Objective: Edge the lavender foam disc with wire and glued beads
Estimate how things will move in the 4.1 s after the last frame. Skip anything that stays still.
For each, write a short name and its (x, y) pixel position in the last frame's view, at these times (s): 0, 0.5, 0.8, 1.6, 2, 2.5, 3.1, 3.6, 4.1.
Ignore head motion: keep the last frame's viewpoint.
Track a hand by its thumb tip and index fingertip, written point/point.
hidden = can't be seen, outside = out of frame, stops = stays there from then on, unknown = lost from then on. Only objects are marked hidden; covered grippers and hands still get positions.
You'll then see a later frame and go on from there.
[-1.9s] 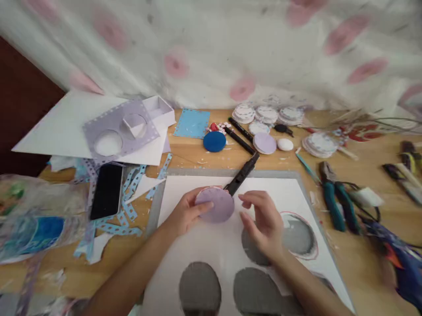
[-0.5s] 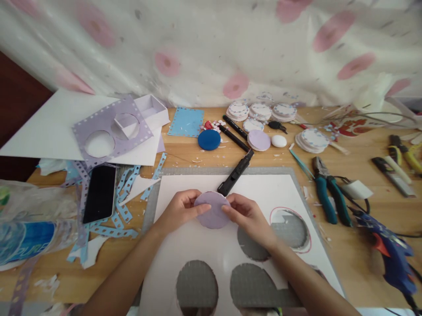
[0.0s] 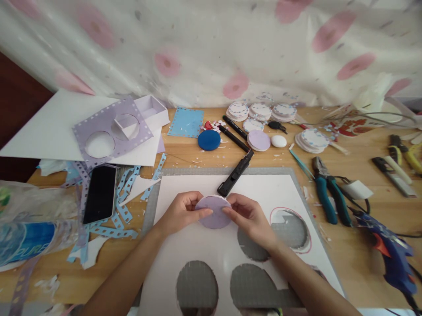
lavender foam disc: (214, 212) (214, 215) (213, 216) (214, 210) (215, 213) (217, 206) (216, 215) (217, 216) (220, 199)
left hand: (213, 214)/(207, 210) (213, 211)/(207, 216) (213, 211)/(208, 217) (214, 212)/(209, 214) (214, 215)/(207, 219) (210, 205)/(209, 207) (215, 214)/(213, 213) (216, 217)/(216, 214) (191, 208)/(216, 190)
right hand: (224, 208)/(226, 211) (222, 210)/(227, 216) (222, 210)/(227, 216) (223, 210)/(223, 210) (225, 214)/(227, 215) (228, 203)/(230, 204) (224, 208)/(227, 213) (225, 210)/(230, 214) (239, 212)/(233, 210)

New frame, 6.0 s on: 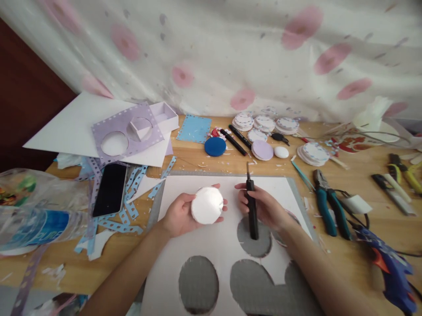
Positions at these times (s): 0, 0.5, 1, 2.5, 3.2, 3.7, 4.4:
lavender foam disc: (208, 205) (209, 204) (213, 205) (212, 206) (206, 196) (211, 206) (223, 211)
black utility knife: (252, 205) (242, 219) (235, 219) (236, 218) (243, 187) (241, 202) (256, 202)
white foam board with circular holes: (229, 239) (229, 239) (229, 239) (229, 239) (229, 239) (216, 228) (221, 227)
left hand: (197, 195)/(219, 187) (215, 217)/(219, 183) (220, 224)/(223, 187) (221, 223)/(224, 189) (214, 213)/(209, 175) (218, 230)/(217, 182) (219, 205)/(220, 199)
right hand: (248, 191)/(238, 188) (239, 226)/(233, 209) (232, 226)/(231, 212) (231, 226)/(233, 211) (237, 186)/(239, 191) (223, 198)/(224, 200) (238, 202)/(238, 203)

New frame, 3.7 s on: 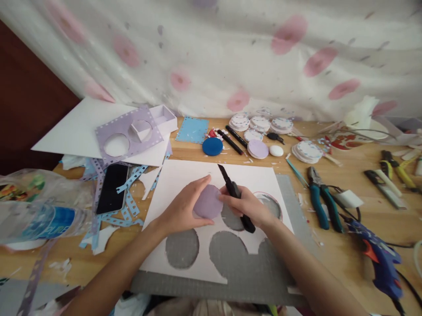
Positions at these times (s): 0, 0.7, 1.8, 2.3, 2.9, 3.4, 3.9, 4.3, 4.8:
lavender foam disc: (208, 202) (219, 206) (211, 204) (212, 203) (210, 201) (211, 205) (215, 208) (219, 207) (218, 209)
black utility knife: (236, 197) (251, 197) (235, 202) (224, 215) (223, 211) (249, 199) (264, 190) (238, 206) (236, 206)
left hand: (214, 224)/(213, 179) (215, 200)/(216, 195) (222, 220)/(221, 184) (217, 215)/(221, 197) (217, 212)/(221, 197) (210, 217)/(219, 192) (217, 220)/(222, 192) (229, 224)/(226, 182) (220, 224)/(224, 184)
right hand: (219, 194)/(221, 196) (233, 197)/(233, 199) (233, 208)/(231, 200) (219, 224)/(220, 209) (219, 219)/(219, 204) (232, 202)/(234, 197) (246, 186)/(249, 182) (227, 210)/(232, 215) (226, 210)/(235, 216)

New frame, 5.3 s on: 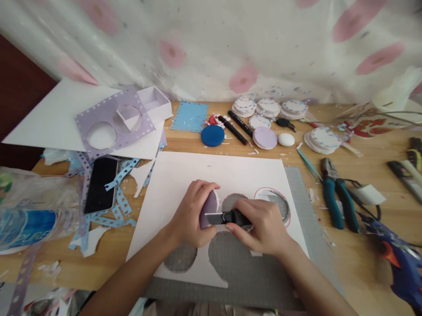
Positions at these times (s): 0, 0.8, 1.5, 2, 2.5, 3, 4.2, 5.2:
lavender foam disc: (209, 209) (210, 210) (210, 211) (211, 209) (219, 196) (217, 212) (213, 208) (212, 210)
black utility knife: (233, 218) (232, 216) (231, 218) (269, 193) (251, 202) (246, 207) (231, 219) (234, 217)
left hand: (207, 224)/(222, 189) (207, 228)/(225, 191) (208, 228)/(226, 192) (212, 219)/(223, 182) (212, 196)/(211, 186) (215, 198)/(213, 202) (209, 229)/(224, 195) (204, 233)/(223, 199)
right hand: (227, 221)/(239, 220) (224, 221)/(238, 221) (223, 223)/(237, 223) (253, 190)/(254, 201) (231, 199)/(235, 199) (227, 210)/(232, 209) (222, 226)/(236, 223) (226, 222)/(241, 221)

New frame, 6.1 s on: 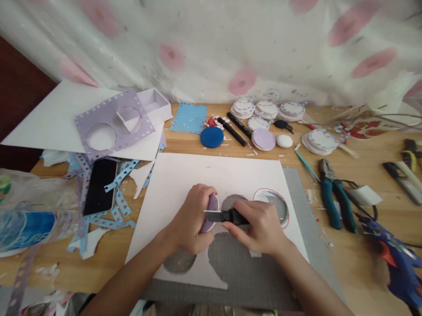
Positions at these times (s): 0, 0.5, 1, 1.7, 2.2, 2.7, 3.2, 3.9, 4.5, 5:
lavender foam disc: (210, 212) (210, 214) (207, 202) (217, 216) stops
black utility knife: (232, 216) (243, 201) (247, 173) (241, 179) (245, 180) (257, 181) stops
white foam board with circular holes: (217, 223) (217, 223) (217, 223) (217, 223) (220, 230) (231, 224) stops
black smartphone: (101, 186) (101, 186) (101, 186) (101, 186) (101, 186) (101, 186) (101, 186) (105, 176) (108, 182) (113, 189)
pointed white foam scrap: (140, 176) (140, 176) (140, 176) (140, 176) (140, 176) (145, 174) (141, 176) (133, 181) stops
left hand: (203, 232)/(221, 199) (203, 234)/(222, 199) (217, 215)/(209, 174) unknown
right hand: (224, 223)/(237, 221) (236, 204)/(246, 207) (247, 182)/(248, 170) (252, 192)/(246, 170) (250, 188)/(248, 174) (257, 188)/(256, 175) stops

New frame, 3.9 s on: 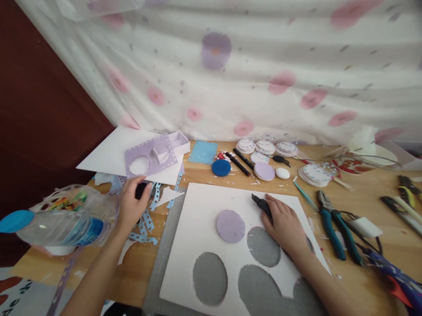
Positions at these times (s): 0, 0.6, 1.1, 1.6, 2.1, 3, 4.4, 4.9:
black smartphone: (140, 193) (137, 199) (140, 206) (141, 205) (141, 206) (140, 206) (141, 205) (136, 203)
left hand: (148, 184)/(146, 175) (148, 193)/(129, 186) (132, 203)/(127, 197) (122, 203)/(132, 200) (132, 223)/(135, 212) (130, 228)/(131, 214) (149, 208)/(126, 198) (145, 208)/(127, 195)

